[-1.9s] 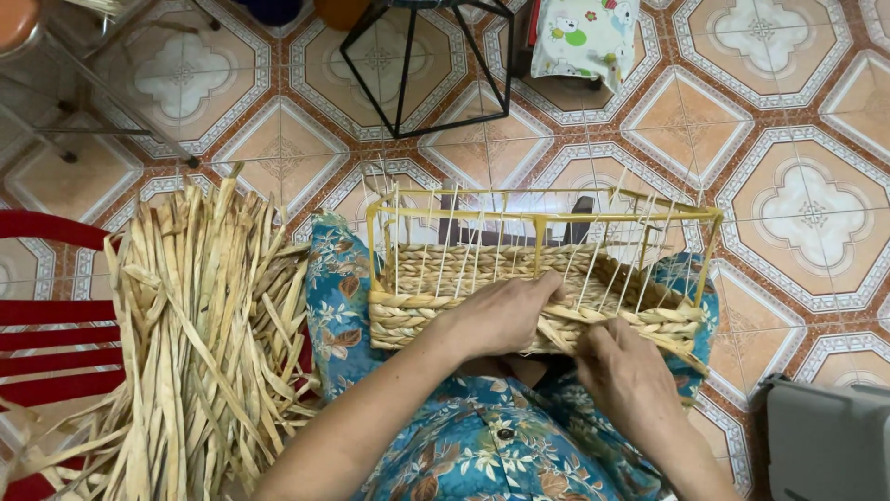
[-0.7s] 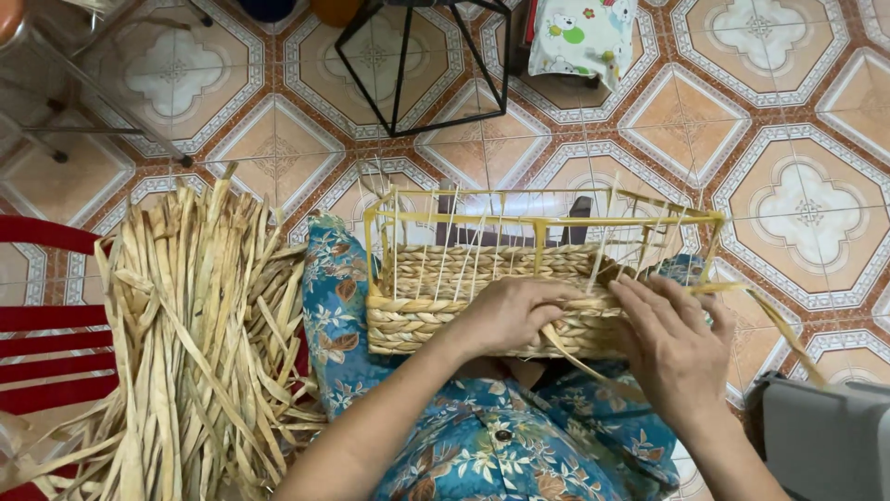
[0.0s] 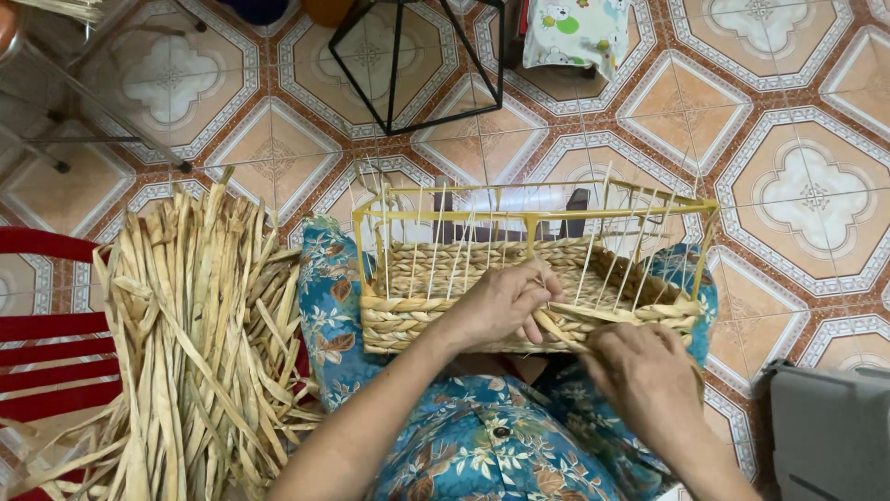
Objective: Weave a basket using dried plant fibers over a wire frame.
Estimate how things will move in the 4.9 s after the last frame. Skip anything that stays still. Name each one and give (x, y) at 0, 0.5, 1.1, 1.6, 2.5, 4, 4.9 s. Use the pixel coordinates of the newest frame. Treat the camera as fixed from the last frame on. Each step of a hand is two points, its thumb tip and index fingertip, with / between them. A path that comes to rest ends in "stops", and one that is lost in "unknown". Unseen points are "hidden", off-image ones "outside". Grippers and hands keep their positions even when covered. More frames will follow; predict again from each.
dried fiber strand: (612, 317) (630, 344) (653, 380) (701, 375) (667, 360) (654, 327) hidden
dried fiber strand: (563, 335) (705, 330) (710, 319) (721, 318) hidden (642, 387) (715, 287)
left hand: (551, 291)/(557, 295) (565, 303)/(562, 296) (561, 292)/(567, 301) (572, 318)/(576, 317) (566, 315)/(570, 307) (578, 305)/(564, 271) (582, 311)/(581, 301)
right hand: (596, 356)/(609, 343) (611, 320)/(599, 291) (612, 391)/(602, 378) (633, 347)/(622, 346) (604, 291)/(597, 279) (682, 348)/(692, 335) (617, 323)/(612, 292)

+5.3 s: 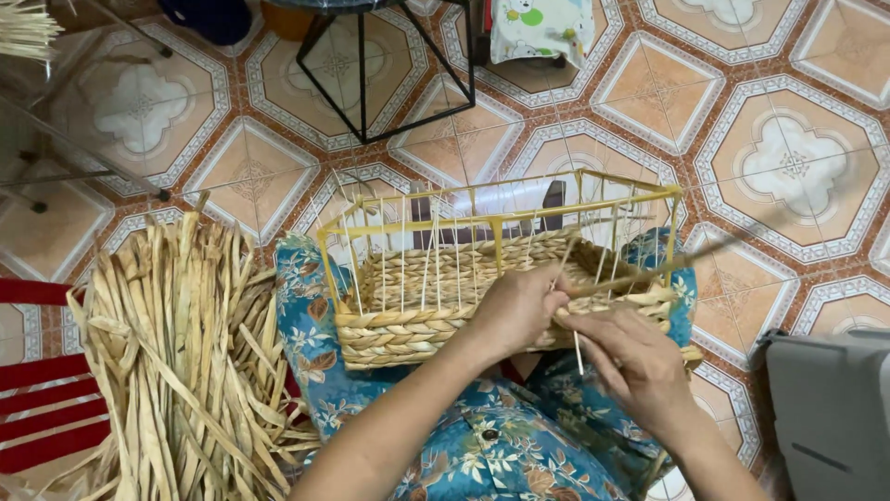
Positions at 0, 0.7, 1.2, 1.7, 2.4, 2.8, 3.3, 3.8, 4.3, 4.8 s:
dried fiber strand: hidden (602, 331) (613, 324) (673, 281) (632, 294) (649, 307) (649, 303) (643, 311) (637, 319) (631, 326)
dried fiber strand: (674, 264) (659, 306) (811, 341) (770, 343) (617, 332) (617, 332) (653, 347) (691, 273) (676, 223) (705, 296)
left hand: (565, 295)/(564, 293) (548, 291)/(541, 284) (576, 309)/(582, 304) (570, 294)/(571, 291) (576, 293)/(575, 295) (578, 284)/(582, 288) (585, 298)/(580, 259) (606, 302)/(595, 298) (597, 290)/(594, 284) (602, 287)/(606, 288)
right hand: (588, 328)/(582, 307) (638, 325)/(657, 308) (656, 349)/(636, 327) (606, 309)/(601, 288) (669, 316)/(660, 279) (686, 322)/(685, 307) (698, 340)/(699, 325) (636, 325)/(633, 297) (626, 314)/(621, 296) (655, 304)/(669, 293)

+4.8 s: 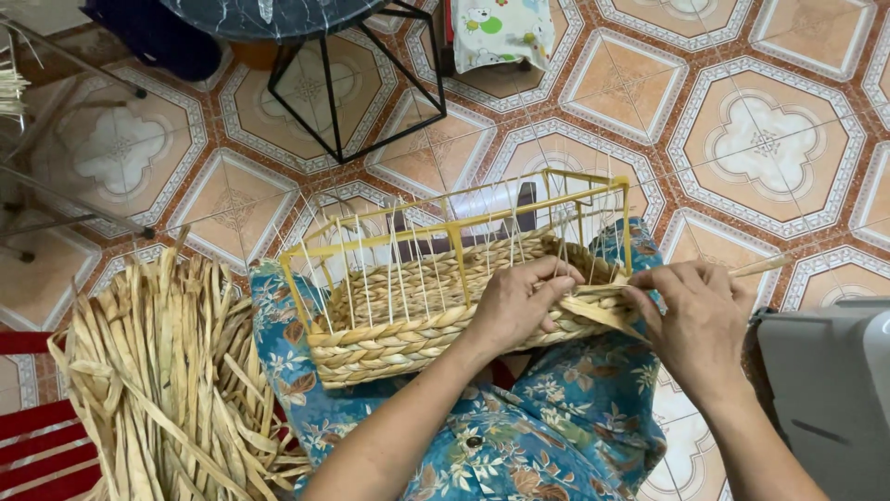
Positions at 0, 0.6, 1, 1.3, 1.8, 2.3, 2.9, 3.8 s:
dried fiber strand: (605, 319) (593, 312) (637, 258) (600, 253) (638, 252) hidden hidden hidden
dried fiber strand: (667, 283) (684, 282) (686, 272) hidden hidden hidden (616, 287) (632, 215)
left hand: (571, 283)/(576, 284) (566, 287)/(568, 254) (591, 287)/(578, 287) (578, 291)/(571, 279) (575, 283)/(574, 274) (597, 286)/(600, 276) (570, 284)/(570, 262) (593, 276)/(590, 271)
right hand: (626, 294)/(639, 282) (615, 329)/(620, 313) (614, 321)/(600, 305) (598, 284)/(597, 240) (674, 267)/(663, 269) (628, 288)/(634, 265) (639, 302)/(651, 286) (630, 287)/(612, 278)

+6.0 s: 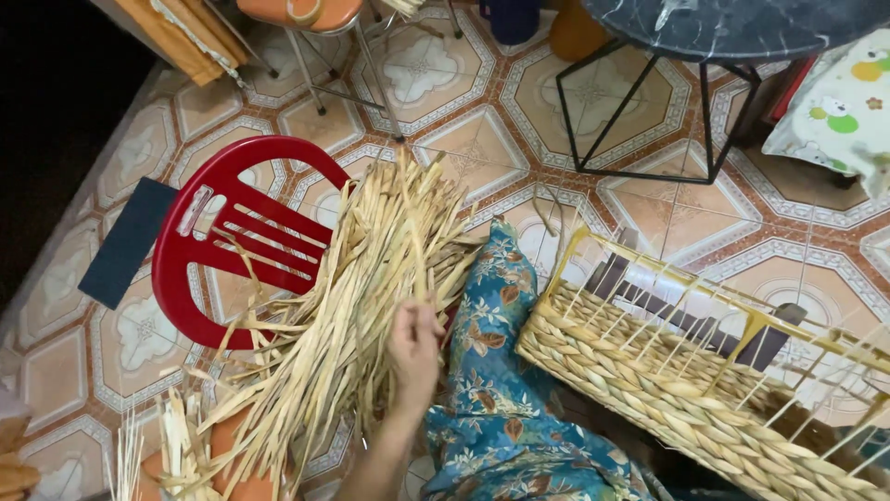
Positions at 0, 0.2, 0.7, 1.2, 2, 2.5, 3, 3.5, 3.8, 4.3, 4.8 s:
woven basket with yellow wire frame: (709, 369) (701, 367) (725, 385) (721, 362) (691, 351) (698, 351) (687, 348) (691, 348) (691, 350) (681, 349) (681, 353)
long dried fiber strand: (416, 264) (582, 341) (749, 465) outside outside outside outside outside outside outside outside
left hand: (430, 308)/(439, 303) (539, 381)/(541, 372) (658, 472)/(674, 456) (841, 497)/(849, 487) outside outside outside outside outside outside/(886, 492) outside/(882, 474)
right hand: (881, 476)/(868, 446) (807, 476)/(788, 432) (860, 449)/(839, 429) outside outside outside outside outside outside outside outside

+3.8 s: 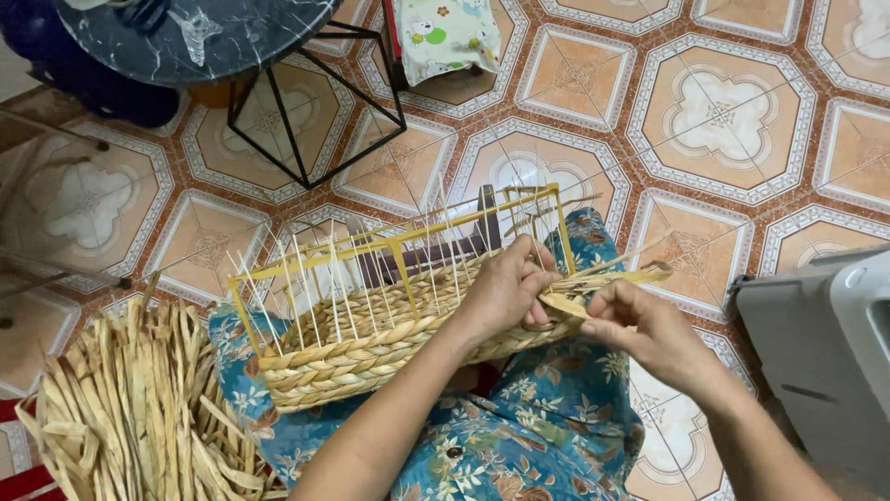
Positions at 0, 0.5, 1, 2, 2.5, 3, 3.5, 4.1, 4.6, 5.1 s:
woven basket with yellow wire frame: (410, 301) (414, 301) (411, 306) (412, 298) (412, 300) (412, 303) (412, 300) (412, 303) (414, 304) (402, 276)
long dried fiber strand: (577, 310) (636, 239) (620, 155) (595, 228) (630, 262) (623, 280) (596, 286) (598, 287) hidden hidden
left hand: (554, 272)/(549, 265) (574, 286)/(568, 289) (566, 281)/(554, 282) (554, 270)/(551, 257) (554, 292)/(569, 271) (554, 295)/(569, 272) (558, 281)/(568, 266) (556, 278)/(566, 275) (583, 288)/(569, 276) (553, 208)/(544, 204)
right hand: (593, 325)/(599, 325) (612, 274)/(609, 262) (564, 257)/(574, 246) (628, 241)/(614, 244) (676, 246)/(665, 246) (692, 267)/(659, 275) (592, 310)/(592, 286) (607, 316)/(604, 300) (638, 252)/(622, 247) (676, 252)/(671, 232)

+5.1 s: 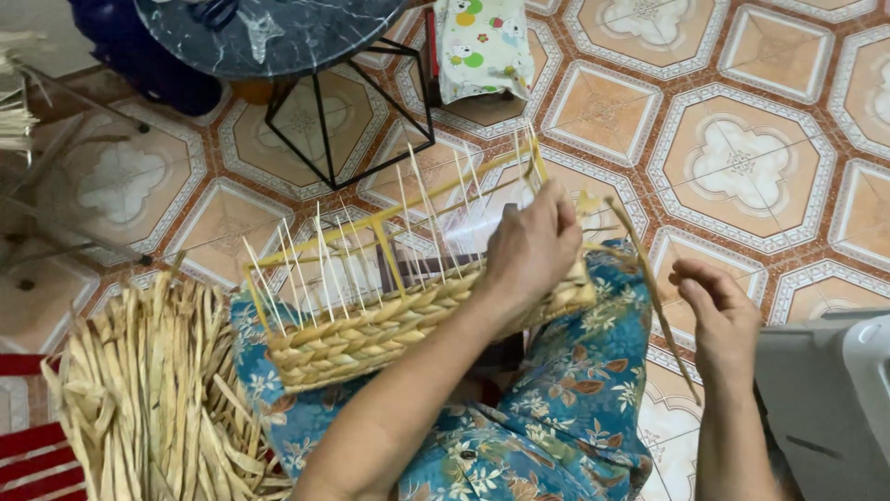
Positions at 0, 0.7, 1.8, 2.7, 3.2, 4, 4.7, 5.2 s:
woven basket with yellow wire frame: (417, 276) (479, 317) (428, 397) (412, 416) (410, 422) (412, 432) (413, 434) (421, 413)
left hand: (572, 226)/(564, 221) (321, 385)/(327, 343) (321, 482)/(303, 464) (312, 458)/(314, 443) (328, 475)/(344, 445) (343, 470)/(349, 449) (338, 480)/(340, 465) (355, 454)/(367, 445)
right hand: (683, 284)/(680, 264) (648, 350)/(612, 322) (415, 425)/(395, 365) (422, 409)/(415, 409) (402, 456)/(378, 436) (452, 481)/(382, 475) (371, 432)/(371, 414) (455, 455)/(427, 418)

